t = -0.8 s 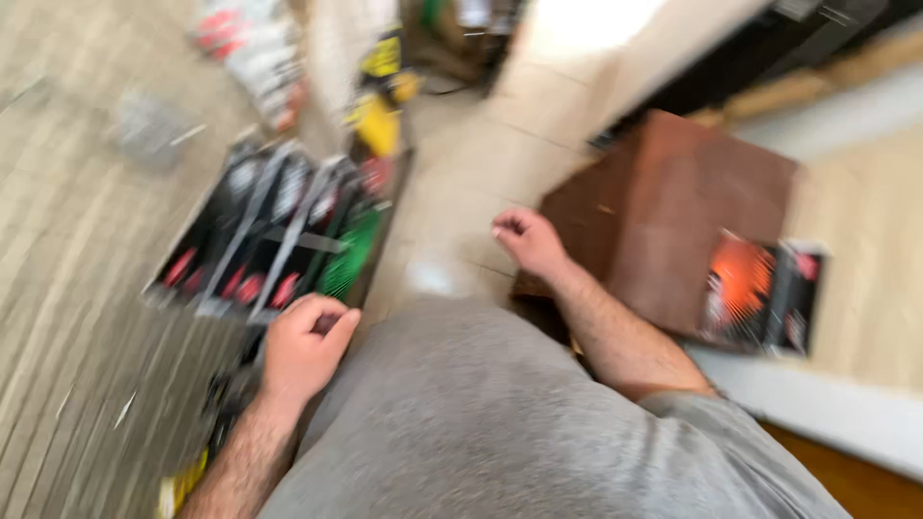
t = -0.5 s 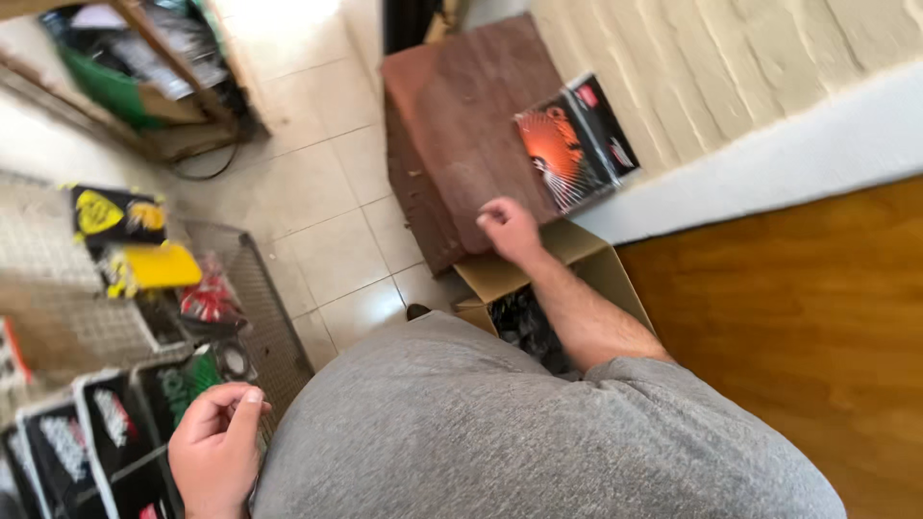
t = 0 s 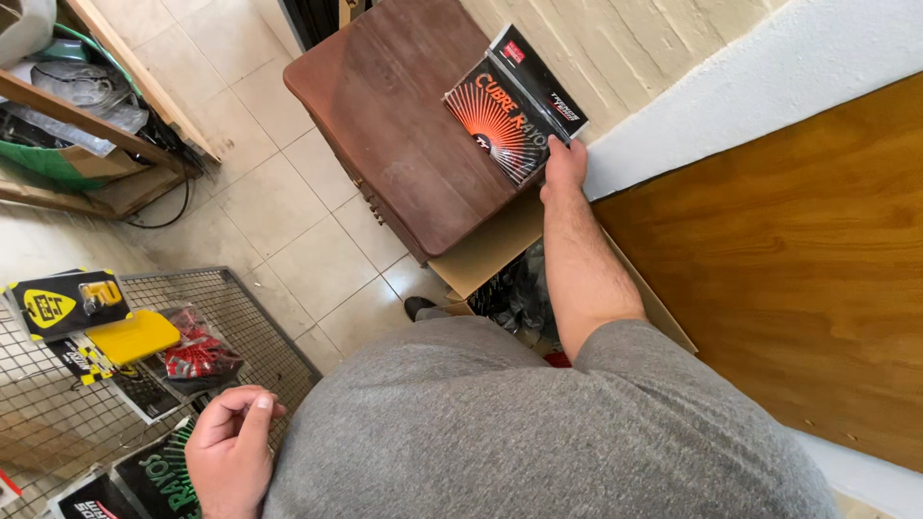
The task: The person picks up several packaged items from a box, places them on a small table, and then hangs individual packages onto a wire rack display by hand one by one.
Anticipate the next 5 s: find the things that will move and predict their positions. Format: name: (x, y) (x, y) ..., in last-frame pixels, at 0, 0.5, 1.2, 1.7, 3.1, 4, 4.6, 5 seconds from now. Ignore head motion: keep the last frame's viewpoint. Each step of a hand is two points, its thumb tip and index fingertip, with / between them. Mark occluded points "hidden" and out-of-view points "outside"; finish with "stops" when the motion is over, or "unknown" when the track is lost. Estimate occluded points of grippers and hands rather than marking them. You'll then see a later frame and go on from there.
orange and black Cubre Rayos package: (512, 107) (504, 103) (287, 352) (239, 458) outside (159, 497) (159, 479) (159, 479)
left hand: (264, 396)/(266, 401) (266, 409)/(268, 414) (207, 453)/(157, 423) outside outside outside (316, 404)/(305, 380) (331, 396)/(324, 370)
right hand: (553, 138)/(552, 132) (532, 124)/(534, 117) (329, 313)/(318, 299) (217, 384)/(219, 386) (152, 435)/(133, 418) (525, 165)/(543, 147) (541, 136)/(560, 130) (537, 155)/(565, 121)

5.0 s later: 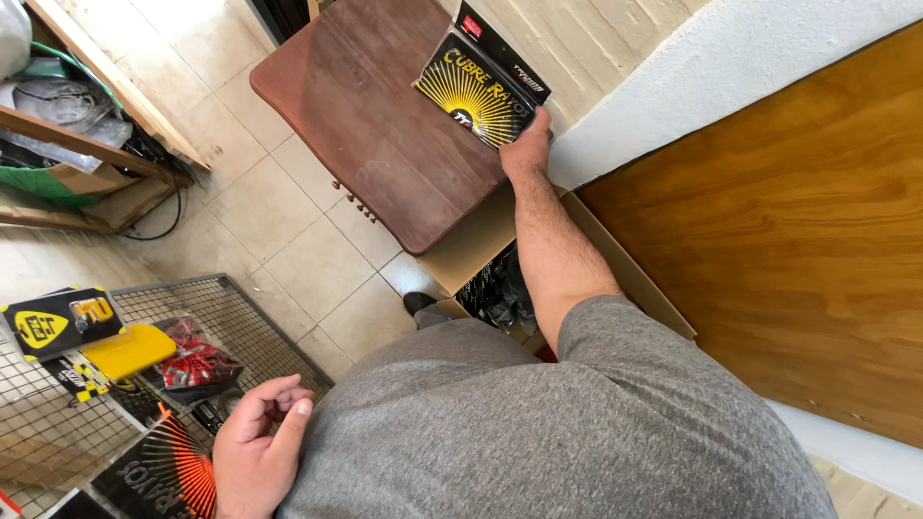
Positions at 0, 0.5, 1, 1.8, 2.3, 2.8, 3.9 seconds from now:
yellow and black Cubre Rayos package: (482, 82) (453, 132) (432, 134) (358, 266) (275, 406) (208, 484) (181, 516)
left hand: (305, 404)/(297, 379) (299, 410)/(291, 387) (299, 409)/(295, 387) (246, 384)/(164, 345) outside outside outside
right hand: (512, 145)/(539, 108) (495, 171)/(512, 159) (470, 129)/(476, 114) (420, 258)/(409, 201) (271, 341)/(259, 341) (151, 448)/(163, 444) (106, 491)/(109, 482)

